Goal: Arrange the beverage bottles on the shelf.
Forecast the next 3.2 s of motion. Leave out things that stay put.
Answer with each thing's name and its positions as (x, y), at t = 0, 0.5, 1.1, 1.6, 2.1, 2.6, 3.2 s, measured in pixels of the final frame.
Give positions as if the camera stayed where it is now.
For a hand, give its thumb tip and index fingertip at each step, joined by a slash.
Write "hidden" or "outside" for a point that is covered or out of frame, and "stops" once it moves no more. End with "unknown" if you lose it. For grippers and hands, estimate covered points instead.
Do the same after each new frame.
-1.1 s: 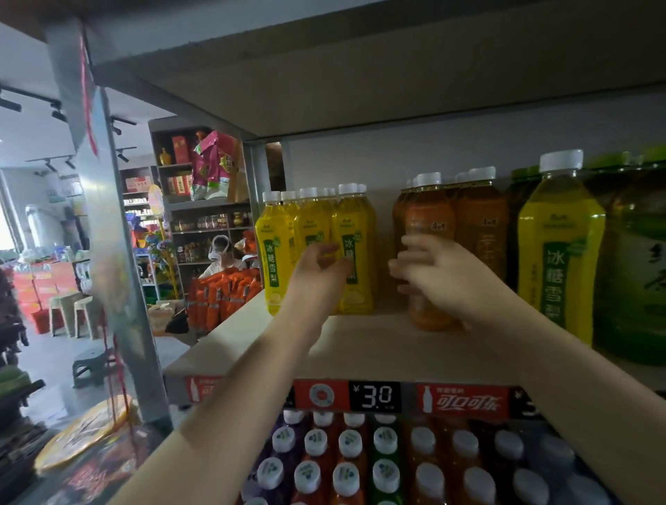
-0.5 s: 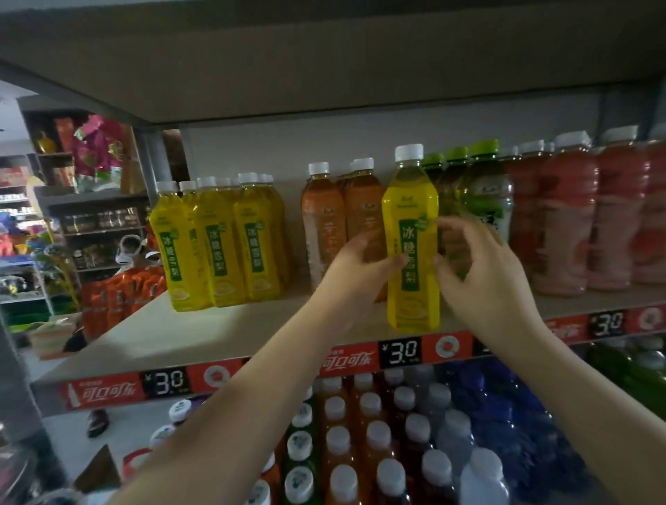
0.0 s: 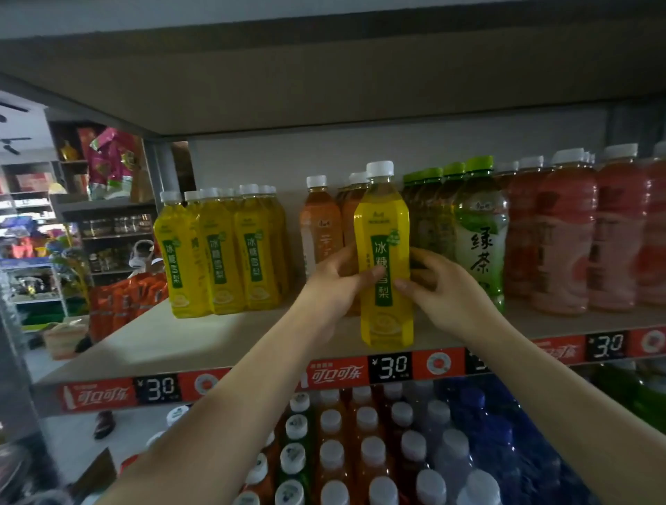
yellow pear drink bottle with white cap: (384, 260) (262, 260) (240, 255) (241, 259) (185, 265) (166, 267) (165, 266)
left hand: (385, 266)/(377, 246) (261, 266)/(259, 249) (237, 258)/(243, 243) (239, 261)/(240, 244) (180, 268)/(189, 250) (161, 268)/(169, 252) (162, 272)/(167, 255)
right hand: (389, 276)/(389, 248) (267, 272)/(267, 256) (243, 262)/(250, 251) (247, 266)/(248, 254) (187, 271)/(195, 257) (168, 277)/(184, 248) (166, 290)/(183, 257)

